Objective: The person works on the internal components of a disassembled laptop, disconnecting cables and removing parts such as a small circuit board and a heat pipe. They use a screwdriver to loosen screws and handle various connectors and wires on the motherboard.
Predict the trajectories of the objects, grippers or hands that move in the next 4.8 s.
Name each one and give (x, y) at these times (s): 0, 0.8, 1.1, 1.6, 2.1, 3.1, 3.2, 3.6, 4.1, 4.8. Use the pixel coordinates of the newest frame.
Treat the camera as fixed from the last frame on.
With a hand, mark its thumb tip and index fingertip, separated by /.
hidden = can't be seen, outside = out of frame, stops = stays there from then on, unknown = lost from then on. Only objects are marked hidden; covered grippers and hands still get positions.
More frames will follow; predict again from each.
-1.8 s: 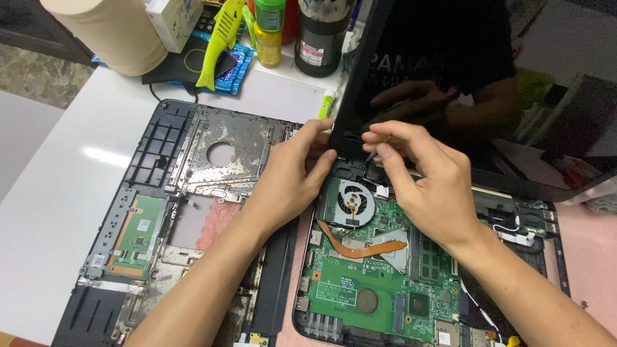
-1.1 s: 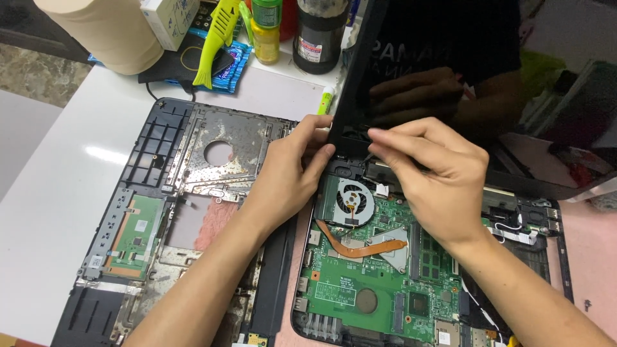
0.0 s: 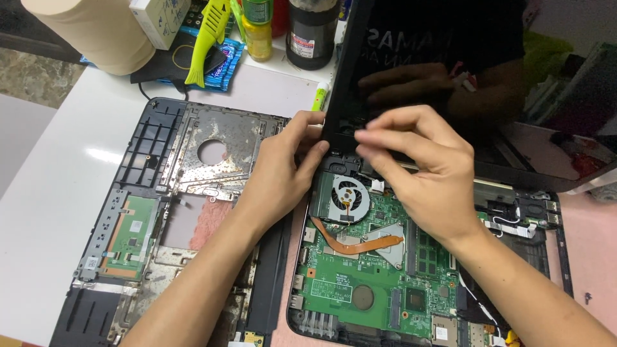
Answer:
small metal screwdriver: (363, 160) (369, 149) (371, 151) hidden hidden outside outside (498, 263) (412, 207) (405, 188)
left hand: (327, 145)/(331, 124) (327, 145)/(333, 125) (327, 144)/(332, 122) (323, 142)/(331, 117) (329, 141)/(338, 114) (306, 143)/(300, 119) (311, 145)/(305, 128) (328, 144)/(331, 125) (321, 143)/(333, 124) (322, 143)/(331, 126)
right hand: (360, 145)/(358, 134) (380, 138)/(363, 115) (381, 137)/(374, 105) (364, 162)/(360, 161) (360, 160)/(371, 174) (616, 303)/(591, 289) outside/(611, 284) (455, 244)/(436, 229) (385, 196)/(383, 189) (377, 192)/(380, 195)

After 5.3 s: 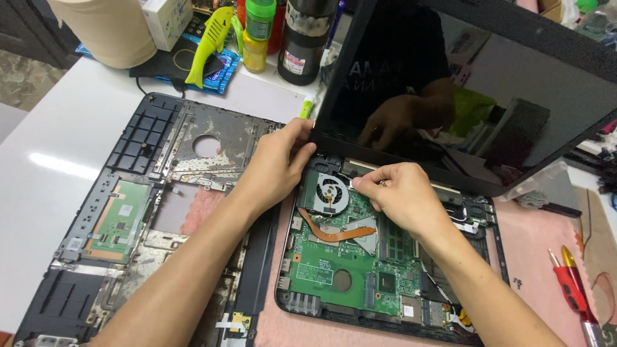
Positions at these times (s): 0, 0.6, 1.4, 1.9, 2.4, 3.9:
small metal screwdriver: (383, 183) (380, 193) hidden hidden hidden (366, 158)
left hand: (310, 143)/(319, 128) (307, 143)/(314, 130) (310, 141)/(319, 129) (310, 143)/(319, 131) (326, 157)/(323, 133) (352, 210)/(306, 117)
right hand: (358, 187)/(359, 194) (361, 188)/(360, 190) (358, 188)/(354, 181) (356, 186)/(357, 186) (352, 183)/(357, 183) (365, 174)/(357, 171)

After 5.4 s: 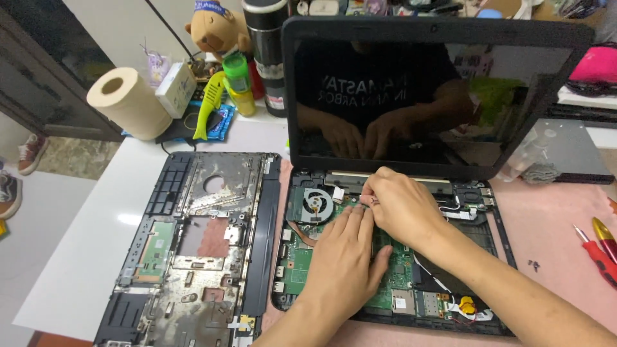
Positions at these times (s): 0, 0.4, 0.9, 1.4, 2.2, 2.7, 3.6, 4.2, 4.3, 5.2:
small metal screwdriver: (374, 201) (389, 198) (410, 192) (434, 186) (477, 198) (505, 205) (462, 211) (455, 212) (456, 212) (450, 221)
left hand: (392, 248)/(372, 210) (390, 248)/(372, 212) (391, 250)/(374, 212) (395, 253)/(375, 212) (405, 258)/(376, 213) (405, 258)/(374, 208) (400, 261)/(375, 207) (426, 216)/(426, 204) stops
right hand: (373, 201)/(369, 200) (380, 205)/(369, 200) (377, 194)/(367, 196) (404, 197)/(408, 191) (478, 201)/(464, 191) (517, 187)/(496, 205) (468, 214)/(463, 200) (456, 211)/(451, 207) (457, 211)/(451, 207) (448, 216)/(441, 205)

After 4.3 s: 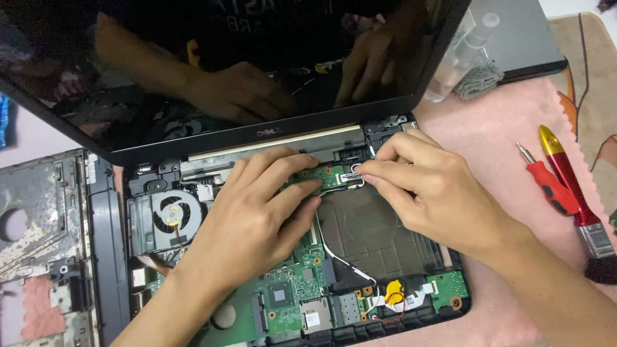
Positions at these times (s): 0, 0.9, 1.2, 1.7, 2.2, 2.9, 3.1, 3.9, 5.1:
small metal screwdriver: (364, 177) (360, 190) (360, 193) (425, 142) (491, 148) (417, 180) (415, 176) (515, 141) (409, 314)
small green USB board with ribbon cable: hidden hidden hidden (399, 156) (405, 140) (394, 176) (394, 174) (497, 146) (490, 160)
right hand: (366, 176)/(358, 171) (356, 183)/(346, 169) (358, 181)/(353, 172) (420, 139)/(410, 129) (453, 119)/(450, 107) (394, 207)/(386, 160) (395, 200)/(393, 153) (506, 157)/(486, 124) (421, 329)/(411, 310)

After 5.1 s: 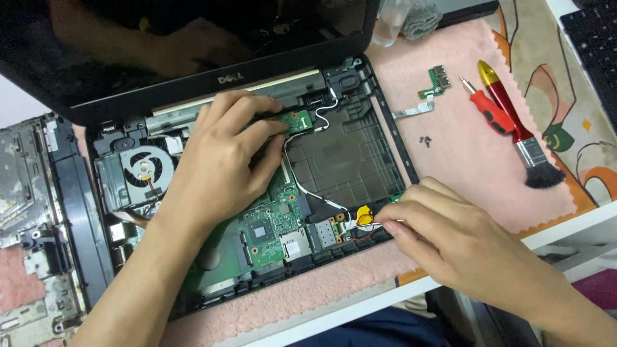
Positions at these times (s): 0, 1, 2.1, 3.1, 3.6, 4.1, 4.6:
small metal screwdriver: (378, 224) (375, 221) (397, 208) (411, 200) (406, 189) (429, 192) (432, 142)
wider green circuit board with white ribbon cable: (395, 200) hidden (414, 205) (419, 203) (418, 219) (452, 225) (560, 166)
right hand: (389, 233)/(379, 220) (390, 230)/(372, 209) (398, 226)/(395, 201) (412, 223)/(411, 213) (395, 203)/(395, 215) (418, 214)/(412, 226) (548, 152)/(514, 142)

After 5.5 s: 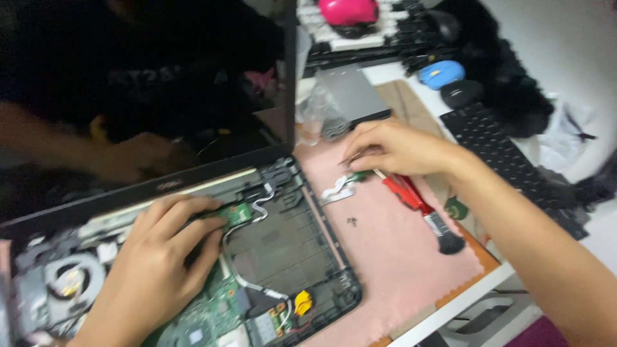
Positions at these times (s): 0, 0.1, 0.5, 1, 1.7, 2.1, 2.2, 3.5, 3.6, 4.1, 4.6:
small metal screwdriver: (351, 159) (354, 155) (342, 273) (318, 311) (316, 319) (303, 323) (303, 322) (342, 286) (362, 265) (386, 227) (352, 292)
yellow coin cell battery with wires: (303, 303) (303, 303) (303, 303) (306, 308) hidden hidden hidden (353, 285) (359, 272) (382, 219) (374, 230)
left hand: (221, 235)/(224, 223) (221, 236)/(223, 224) (221, 236)/(224, 222) (218, 235)/(221, 223) (250, 306)/(235, 226) outside/(250, 225) outside/(250, 225) outside/(252, 270) outside/(245, 273) (262, 346)/(250, 300) outside/(257, 307)
right hand: (353, 168)/(344, 165) (353, 168)/(341, 158) (338, 293)/(313, 275) (317, 310)/(313, 316) (317, 324)/(317, 334) (305, 328)/(320, 331) (304, 329)/(320, 330) (345, 295)/(363, 296) (368, 276)/(372, 277) (381, 236)/(379, 230) (352, 305)/(345, 295)

